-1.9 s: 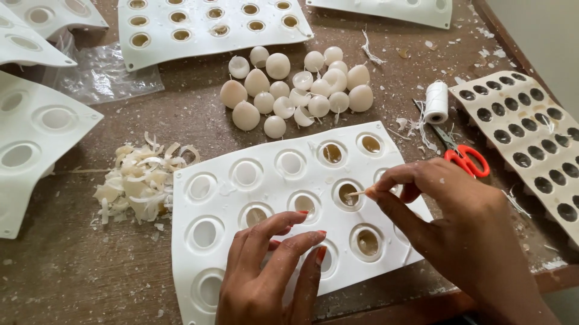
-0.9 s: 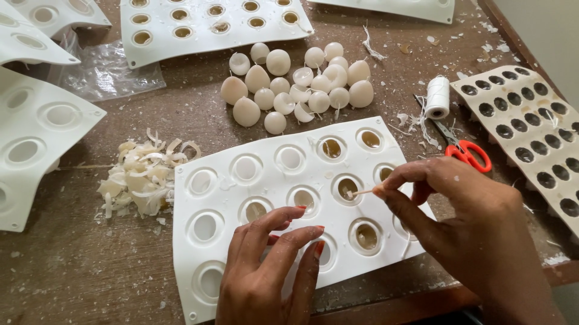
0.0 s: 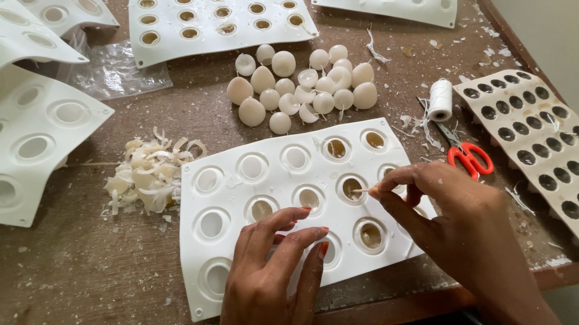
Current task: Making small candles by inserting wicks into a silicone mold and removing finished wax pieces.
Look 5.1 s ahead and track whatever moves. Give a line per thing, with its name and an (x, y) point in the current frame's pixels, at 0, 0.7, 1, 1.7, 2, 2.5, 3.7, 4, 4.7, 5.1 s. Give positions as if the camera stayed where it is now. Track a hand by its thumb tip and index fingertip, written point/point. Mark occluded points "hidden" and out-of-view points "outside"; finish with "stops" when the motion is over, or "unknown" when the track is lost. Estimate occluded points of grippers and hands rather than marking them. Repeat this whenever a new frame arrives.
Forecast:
wooden toothpick: (363, 190) (362, 189) (362, 189) (366, 200) (374, 193) (377, 207) (371, 199) (374, 203) (369, 204) (378, 241)
left hand: (319, 249)/(321, 235) (321, 251)/(321, 237) (320, 250)/(321, 236) (321, 250)/(320, 236) (321, 250)/(321, 236) (321, 251)/(321, 237) (319, 249)/(319, 233) (318, 248)/(319, 232) (318, 249)/(318, 231) (375, 258)/(371, 220)
right hand: (385, 200)/(389, 181) (383, 199)/(388, 182) (384, 198)/(388, 179) (385, 212)/(390, 194) (398, 204)/(399, 188) (399, 222)/(399, 205) (393, 221)/(390, 199) (393, 228)/(393, 201) (378, 226)/(384, 211) (392, 255)/(389, 230)

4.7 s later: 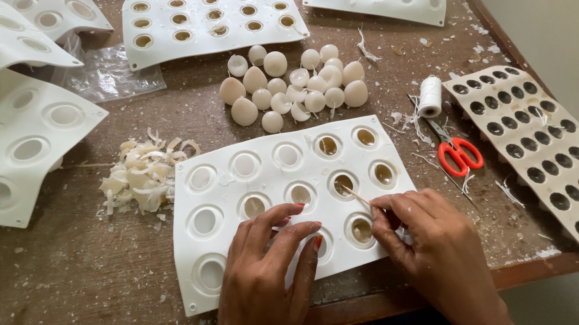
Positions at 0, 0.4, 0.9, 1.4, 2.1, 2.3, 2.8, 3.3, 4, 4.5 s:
white silicone mold, partly filled with wax: (295, 201) (295, 201) (295, 201) (295, 201) (295, 201) (295, 201) (295, 201) (295, 201) (299, 199) (295, 171)
wooden toothpick: (357, 197) (363, 229) (381, 268) (465, 203) (457, 219) stops
egg-shaped white wax candle: (254, 207) (254, 207) (254, 207) (254, 207) (254, 207) (254, 207) (254, 207) (254, 207) (253, 203) (249, 182)
egg-shaped white wax candle: (300, 194) (300, 194) (300, 194) (300, 194) (300, 194) (300, 194) (300, 194) (300, 194) (299, 193) (296, 168)
left hand: (312, 245)/(312, 228) (366, 251)/(361, 213) (361, 262)/(360, 264) (282, 235)/(277, 233) (327, 227)/(323, 222) (326, 228)/(327, 209) (270, 223)/(271, 206) (159, 225)/(160, 225) (177, 181)/(193, 189) (162, 192)/(168, 190)
right hand: (372, 223)/(378, 208) (386, 249)/(381, 225) (388, 283)/(390, 258) (509, 224)/(501, 213) (379, 259)/(383, 226) (337, 255)/(332, 215) (360, 215)/(355, 199) (403, 161)/(392, 166) (397, 143)/(387, 162) (420, 135)/(416, 139)

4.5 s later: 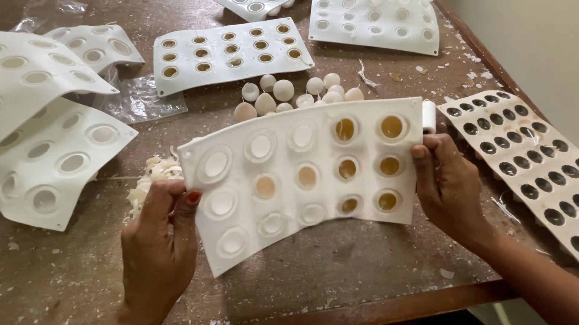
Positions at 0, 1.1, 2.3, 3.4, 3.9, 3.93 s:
white silicone mold, partly filled with wax: (306, 179) (327, 137) (324, 216) (319, 203) (324, 198) (324, 197)
egg-shaped white wax candle: (265, 187) (277, 141) (280, 220) hidden (284, 206) (284, 206)
egg-shaped white wax candle: (307, 176) (329, 139) (325, 210) (320, 201) (324, 198) (324, 197)
left hand: (189, 195)/(193, 194) (165, 132)/(159, 143) (202, 222)/(200, 224) (271, 231)/(282, 215) (279, 225)/(278, 203) (279, 223)/(277, 200)
right hand: (419, 149)/(416, 153) (470, 114)/(462, 114) (418, 177)/(415, 180) (310, 241)/(291, 214) (310, 226)/(308, 213) (311, 225)/(309, 212)

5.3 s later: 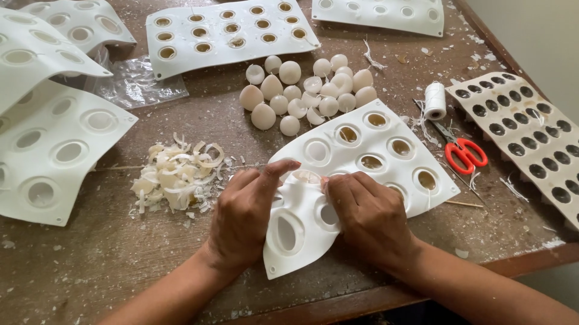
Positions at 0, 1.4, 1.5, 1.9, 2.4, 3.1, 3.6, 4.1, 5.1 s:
white silicone mold, partly filled with wax: (342, 172) (328, 185) (327, 182) (329, 177) (333, 179) (330, 191) (328, 180) (355, 196) (392, 190)
egg-shaped white wax candle: (308, 179) (291, 181) (289, 183) (292, 179) (302, 80) stops
egg-shaped white wax candle: hidden (326, 183) (325, 180) (328, 175) (335, 176) (335, 176) (326, 178) (366, 176) (398, 177)
left hand: (290, 186)/(288, 156) (252, 257)/(270, 166) (236, 277)/(266, 169) (300, 206)/(287, 157) (305, 89)/(302, 67) (303, 216)/(306, 187) (323, 271)/(313, 189) (303, 200)/(341, 156) (370, 201)/(383, 181)
right hand: (328, 189)/(333, 185) (324, 231)/(310, 207) (329, 233)/(310, 204) (325, 233)/(304, 203) (322, 231)/(305, 200) (368, 268)/(351, 218) (349, 223)/(329, 184) (398, 209)/(379, 184) (409, 216)/(403, 195)

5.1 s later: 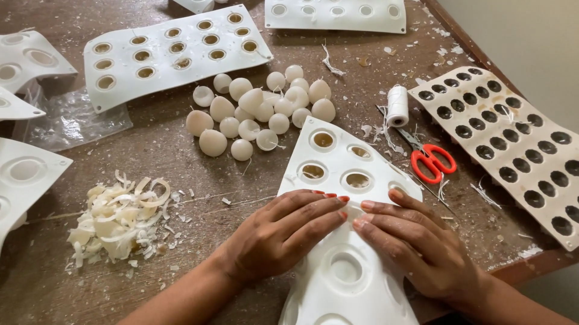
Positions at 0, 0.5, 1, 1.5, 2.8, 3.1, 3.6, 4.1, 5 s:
white silicone mold, partly filled with wax: (351, 221) (359, 224) (358, 227) (357, 233) (357, 235) (338, 232) (301, 221) (302, 220) (403, 31)
egg-shaped white wax candle: (353, 210) (361, 212) (358, 214) (358, 215) (344, 193) (249, 175) stops
left hand: (329, 234)/(340, 212) (341, 224)/(339, 216) (331, 227)/(328, 216) (335, 226)/(326, 217) (343, 243)/(332, 243) (308, 231)/(319, 218) (234, 181)/(236, 178) (218, 278)/(204, 251) outside
right hand: (373, 247)/(363, 225) (381, 237)/(384, 234) (380, 244)/(389, 240) (369, 249)/(379, 244) (370, 232)/(379, 230) (367, 245)/(364, 232) (369, 270)/(345, 213) (340, 139)/(348, 150) outside/(468, 7)

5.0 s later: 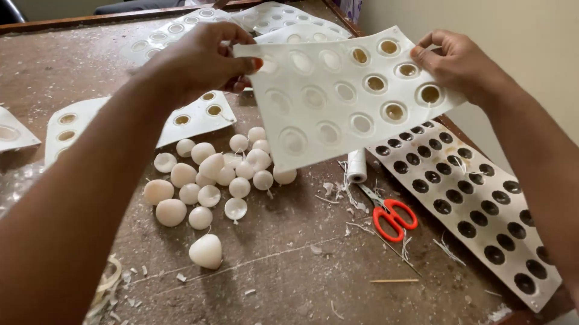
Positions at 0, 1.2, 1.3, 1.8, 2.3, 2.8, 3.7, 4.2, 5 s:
white silicone mold, partly filled with wax: (344, 92) (313, 116) stops
egg-shaped white wax candle: (206, 252) (186, 246) (195, 210) (197, 197) stops
white silicone mold, fully filled with amber wax: (163, 116) (163, 116) (163, 116) (163, 116) (138, 110) (68, 112) (121, 185) (262, 298) (267, 313)
left hand: (257, 63)/(254, 49) (99, 256)/(97, 244) (101, 256)/(101, 245) (98, 260)/(93, 246) (74, 249)/(71, 247) outside/(88, 199) outside outside outside
right hand: (415, 54)/(414, 60) (190, 261)/(179, 218) (194, 236)/(190, 195) (180, 142)/(181, 132) (195, 77)/(203, 88) (86, 15)/(85, 25) (251, 149)/(235, 134) (389, 273)/(375, 252) (359, 255)/(360, 263)

